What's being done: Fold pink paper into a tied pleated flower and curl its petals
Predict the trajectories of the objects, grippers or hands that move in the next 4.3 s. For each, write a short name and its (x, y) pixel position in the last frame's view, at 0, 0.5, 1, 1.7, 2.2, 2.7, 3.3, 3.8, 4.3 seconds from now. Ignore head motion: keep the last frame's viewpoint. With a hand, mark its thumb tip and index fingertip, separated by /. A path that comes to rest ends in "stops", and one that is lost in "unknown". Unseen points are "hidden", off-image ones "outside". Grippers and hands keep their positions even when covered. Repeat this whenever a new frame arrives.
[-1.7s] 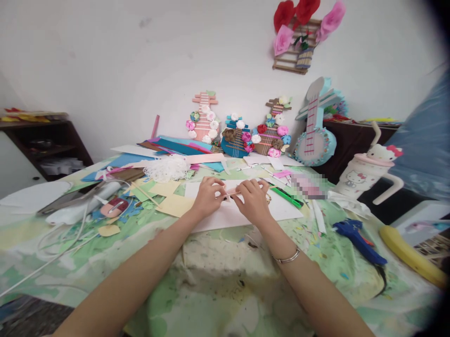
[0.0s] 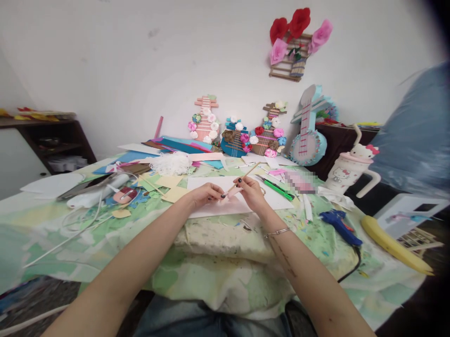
right hand: (239, 181)/(236, 182) (239, 181)/(236, 182) (241, 179)/(236, 181) (245, 176)/(238, 178) (242, 177)/(236, 178) (242, 177)/(236, 179) (242, 178)/(236, 178) (240, 181)/(239, 180) (246, 178)/(246, 178)

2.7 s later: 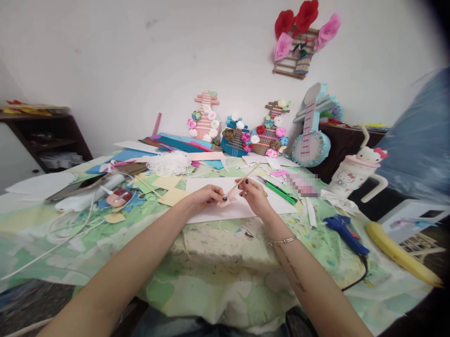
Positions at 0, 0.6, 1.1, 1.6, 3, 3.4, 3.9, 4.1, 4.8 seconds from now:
thin tan paper tie: (250, 171) (251, 171) (253, 176) (256, 177) (234, 180) (234, 181) (232, 177) (232, 176) (235, 179)
left hand: (226, 201)/(222, 199) (226, 202)/(222, 199) (226, 203)/(222, 200) (228, 203)/(224, 201) (229, 194)/(228, 191) (230, 194)/(227, 191) (231, 195)/(233, 192) (231, 196)/(234, 192) (232, 194)/(230, 191)
right hand: (244, 181)/(237, 182) (244, 181)/(238, 182) (243, 184)/(241, 183) (249, 181)/(248, 181) (235, 188)/(235, 188) (235, 190)/(237, 189) stops

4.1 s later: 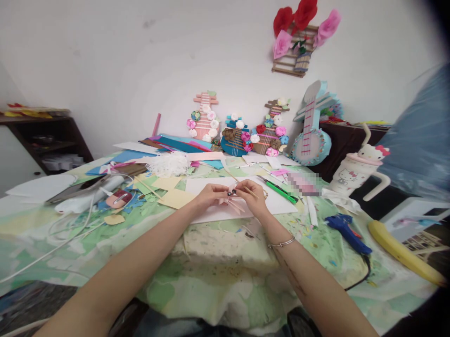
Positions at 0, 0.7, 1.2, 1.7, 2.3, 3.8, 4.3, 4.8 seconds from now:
thin tan paper tie: (231, 176) (235, 179) (236, 179) (239, 183) (236, 181) (229, 206) stops
left hand: (230, 196)/(234, 192) (231, 194)/(230, 191) (230, 194)/(224, 193) (229, 193)/(224, 191) (231, 192)/(231, 190) (226, 190)/(227, 185) stops

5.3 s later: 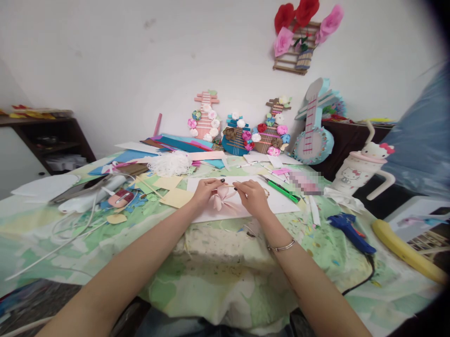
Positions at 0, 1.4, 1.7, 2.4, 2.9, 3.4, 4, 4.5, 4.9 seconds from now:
right hand: (238, 188)/(232, 186) (240, 186)/(236, 185) (240, 185)/(237, 185) (240, 187)/(239, 187) (239, 187)/(241, 193) (239, 188)/(240, 192) (237, 189)/(242, 192) (236, 189)/(242, 191) (236, 189)/(235, 186)

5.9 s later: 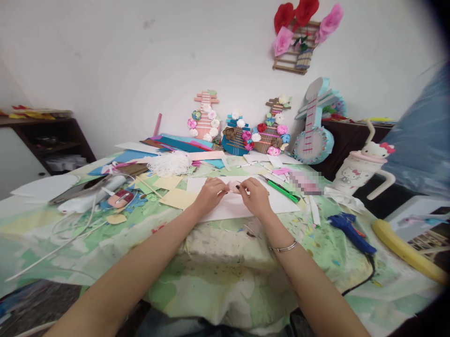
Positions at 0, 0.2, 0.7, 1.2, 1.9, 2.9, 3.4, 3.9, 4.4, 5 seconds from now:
right hand: (240, 187)/(240, 190) (238, 191)/(239, 195) (237, 191)/(239, 195) (239, 191)/(233, 193) (240, 187)/(240, 188) (236, 196)/(238, 199) (238, 194)/(239, 198) stops

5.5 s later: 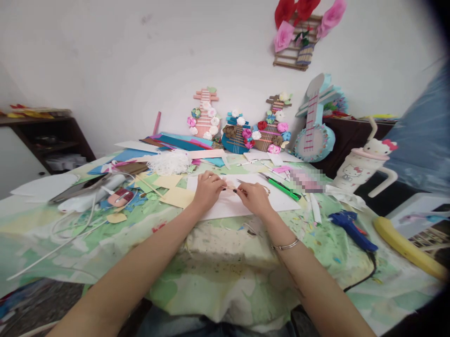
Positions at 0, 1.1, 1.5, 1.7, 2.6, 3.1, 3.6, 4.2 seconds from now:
right hand: (237, 190)/(239, 194) (238, 189)/(240, 195) (240, 189)/(240, 192) (239, 189)/(232, 188) (246, 189)/(238, 189) stops

